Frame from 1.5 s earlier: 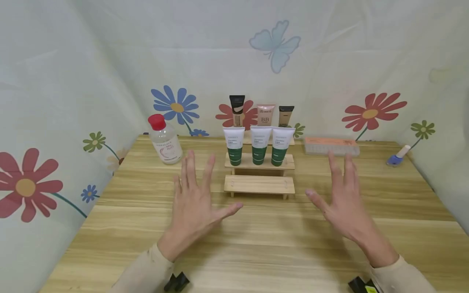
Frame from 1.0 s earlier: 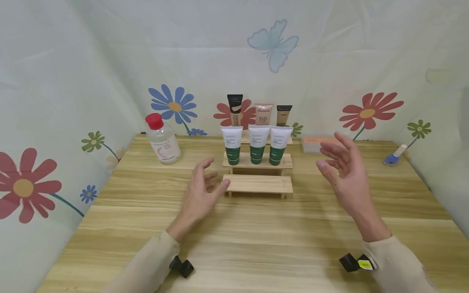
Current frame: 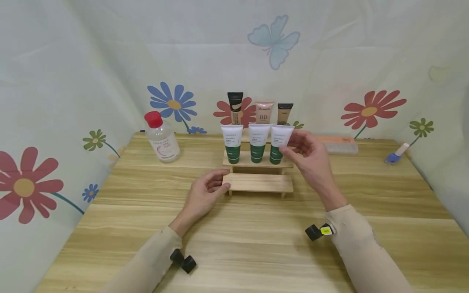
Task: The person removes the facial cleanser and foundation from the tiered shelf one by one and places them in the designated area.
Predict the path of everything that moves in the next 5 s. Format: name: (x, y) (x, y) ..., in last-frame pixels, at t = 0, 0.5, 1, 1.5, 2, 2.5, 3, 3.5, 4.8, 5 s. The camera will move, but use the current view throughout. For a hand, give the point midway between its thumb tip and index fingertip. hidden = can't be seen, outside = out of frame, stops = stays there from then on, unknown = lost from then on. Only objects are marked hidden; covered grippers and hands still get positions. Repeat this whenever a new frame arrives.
white and green facial cleanser tube: (279, 143) (281, 143) (300, 134) (335, 133) (376, 139) (394, 151) (390, 162) (384, 170) (389, 181) (389, 181)
right hand: (278, 141) (277, 141) (296, 133) (329, 131) (370, 138) (390, 147) (383, 159) (376, 165) (385, 161) (388, 150)

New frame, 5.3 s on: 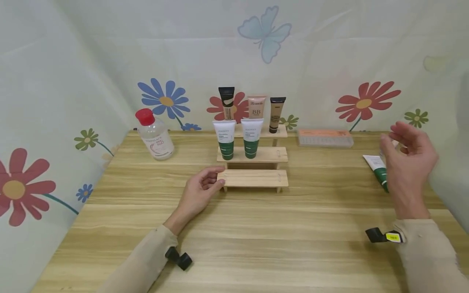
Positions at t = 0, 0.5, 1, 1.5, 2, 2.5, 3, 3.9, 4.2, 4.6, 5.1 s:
white and green facial cleanser tube: (251, 138) (251, 138) (251, 138) (251, 138) (252, 138) (252, 138) (269, 124) (330, 113) (348, 117) (367, 128) (366, 147)
right hand: (381, 129) (345, 117) (299, 116) (262, 129) (250, 137) (249, 139) (265, 127) (324, 115) (341, 119) (361, 129) (362, 146)

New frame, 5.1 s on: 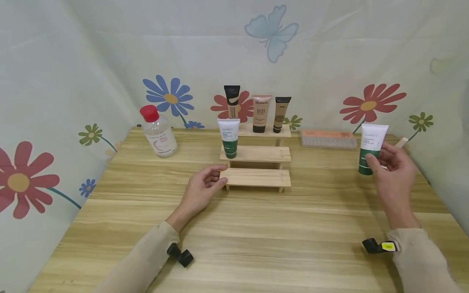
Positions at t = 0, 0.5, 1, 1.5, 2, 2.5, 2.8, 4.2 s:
white and green facial cleanser tube: (371, 149) (364, 163) (355, 166) (349, 170) (348, 169) (352, 172) stops
right hand: (366, 148) (360, 162) (353, 163) (351, 165) (355, 161) (360, 149) (353, 140) (268, 123)

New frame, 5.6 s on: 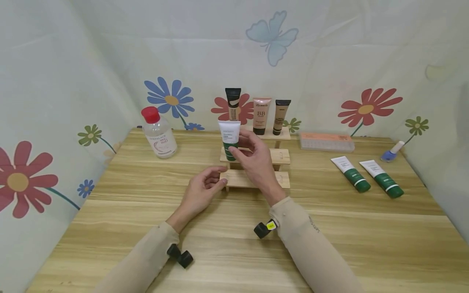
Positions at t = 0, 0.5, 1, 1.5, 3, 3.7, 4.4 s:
white and green facial cleanser tube: (230, 140) (238, 133) (262, 119) (296, 113) (337, 153) (327, 164) (323, 171)
right hand: (228, 140) (235, 133) (258, 121) (291, 115) (333, 152) (324, 160) (320, 164)

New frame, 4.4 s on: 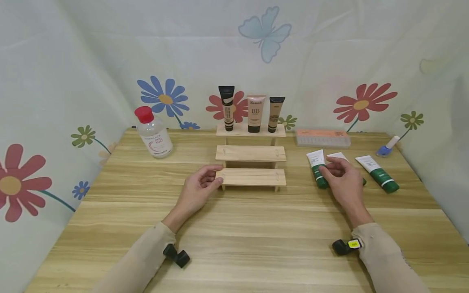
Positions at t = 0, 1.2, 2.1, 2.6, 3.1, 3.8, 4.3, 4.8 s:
tan foundation tube with black cap: (275, 115) (275, 115) (275, 115) (275, 115) (273, 114) (286, 115) (303, 123) (322, 131)
right hand: (316, 161) (322, 142) (287, 119) (274, 115) (269, 113) (280, 112) (296, 121) (317, 127)

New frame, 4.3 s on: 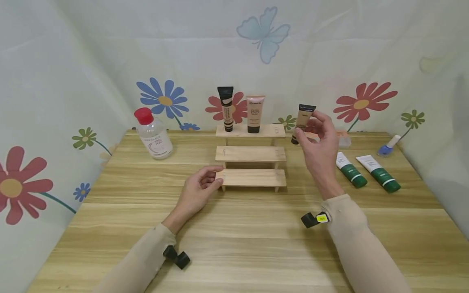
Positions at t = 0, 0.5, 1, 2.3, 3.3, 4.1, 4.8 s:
tan foundation tube with black cap: (302, 123) (321, 131) (348, 137) (403, 195) (401, 210) (400, 216) (400, 216)
right hand: (296, 121) (317, 127) (343, 133) (396, 187) (393, 202) (405, 183) (350, 141)

